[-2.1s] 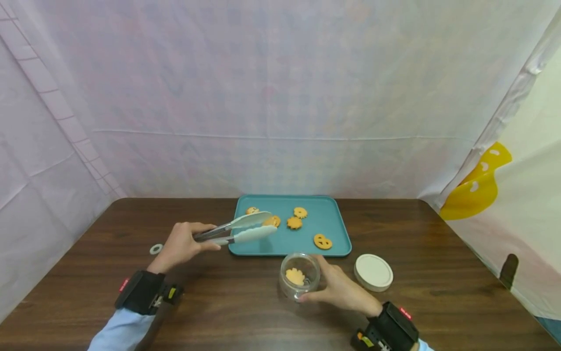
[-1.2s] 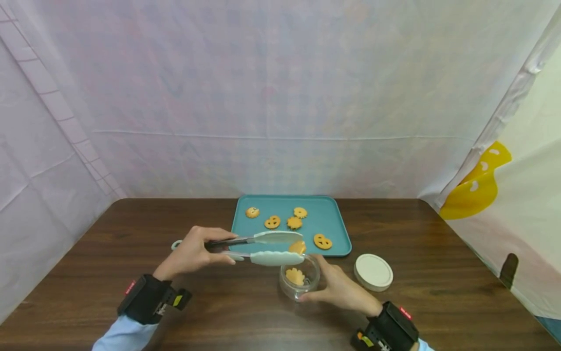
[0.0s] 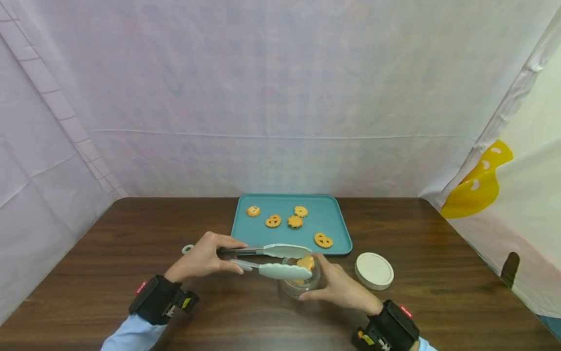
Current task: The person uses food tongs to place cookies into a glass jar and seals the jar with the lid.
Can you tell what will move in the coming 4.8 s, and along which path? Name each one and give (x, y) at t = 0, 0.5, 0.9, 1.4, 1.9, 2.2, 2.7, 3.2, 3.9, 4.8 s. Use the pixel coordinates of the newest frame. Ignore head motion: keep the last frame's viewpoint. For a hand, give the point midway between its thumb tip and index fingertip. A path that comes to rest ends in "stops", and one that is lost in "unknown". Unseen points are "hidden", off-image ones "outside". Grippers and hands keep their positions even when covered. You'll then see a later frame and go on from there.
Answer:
mint-tipped metal food tongs: (253, 258) (253, 260) (252, 262) (244, 244) (234, 236) (232, 232) (235, 231) (238, 233) (238, 233) (234, 235)
pale scalloped cookie: (306, 263) (302, 272) (299, 278) stops
left hand: (245, 258) (244, 261) (244, 261) (238, 246) (231, 238) stops

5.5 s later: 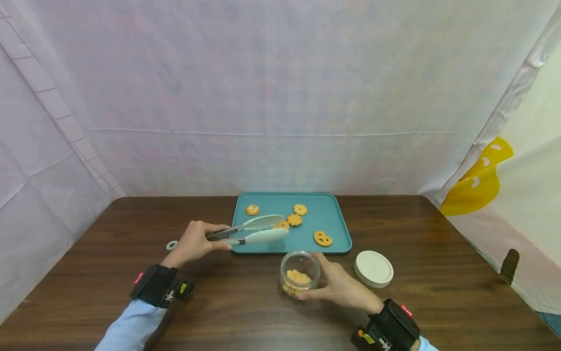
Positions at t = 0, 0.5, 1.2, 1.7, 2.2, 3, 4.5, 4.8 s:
mint-tipped metal food tongs: (233, 236) (241, 242) (252, 256) (254, 258) (253, 258) (242, 239) (219, 224) (220, 225)
pretzel-shaped cookie: (283, 225) (294, 236) (306, 260) (307, 263) (304, 275) stops
left hand: (230, 237) (234, 243) (243, 255) (245, 258) (244, 258) (236, 241) (218, 225) (219, 226)

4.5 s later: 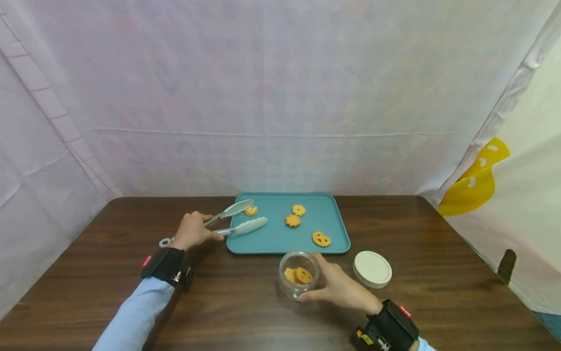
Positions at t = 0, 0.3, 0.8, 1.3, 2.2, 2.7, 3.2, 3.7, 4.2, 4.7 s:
mint-tipped metal food tongs: (217, 225) (218, 226) (218, 225) (215, 226) (215, 225) (215, 226) (216, 228) (224, 229) (234, 234) (239, 242)
round cookie with white flecks: (251, 211) (253, 212) (254, 212) (253, 213) (251, 214) (252, 214) (254, 215) (271, 217) (284, 229) (291, 241)
left hand: (217, 226) (218, 227) (217, 227) (215, 225) (217, 227) (215, 228) (215, 228) (222, 230) (229, 236) (231, 243)

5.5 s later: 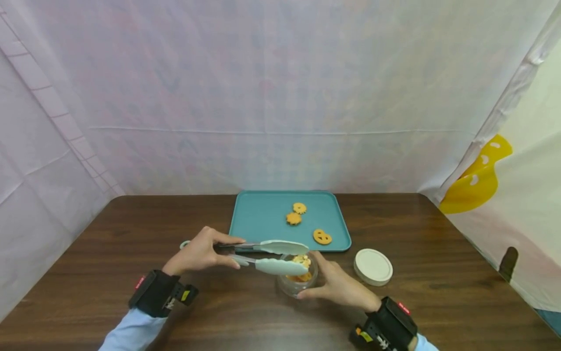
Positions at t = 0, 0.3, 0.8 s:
round cookie with white flecks: (302, 260) (304, 261) (305, 275)

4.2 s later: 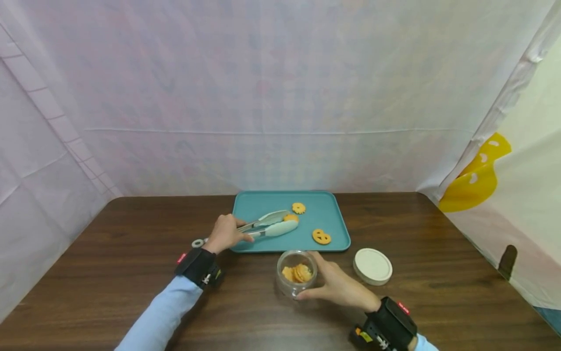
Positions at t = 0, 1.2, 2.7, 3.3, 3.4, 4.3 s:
mint-tipped metal food tongs: (250, 231) (234, 239) (237, 256) (237, 260) (237, 258) (255, 234)
golden flower-shaped cookie: (290, 218) (283, 230) (293, 264) stops
left hand: (250, 232) (227, 241) (228, 256) (228, 257) (229, 256) (252, 236)

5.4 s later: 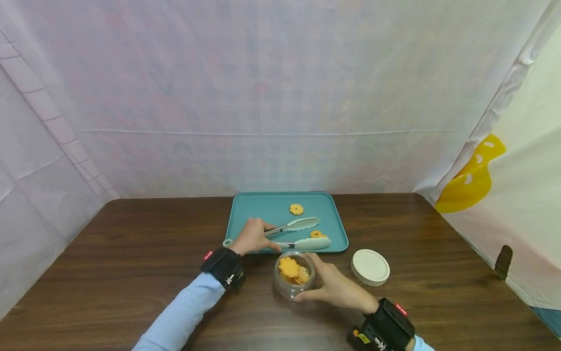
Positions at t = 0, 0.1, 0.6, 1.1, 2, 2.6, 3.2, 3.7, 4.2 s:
mint-tipped metal food tongs: hidden (280, 238) (279, 237) (275, 237) (248, 234) (242, 237) (249, 249) (256, 254) (257, 256)
pretzel-shaped cookie: (318, 236) (318, 236) (316, 234) (311, 231) (289, 223) (285, 230) (294, 249) (298, 259) (297, 262)

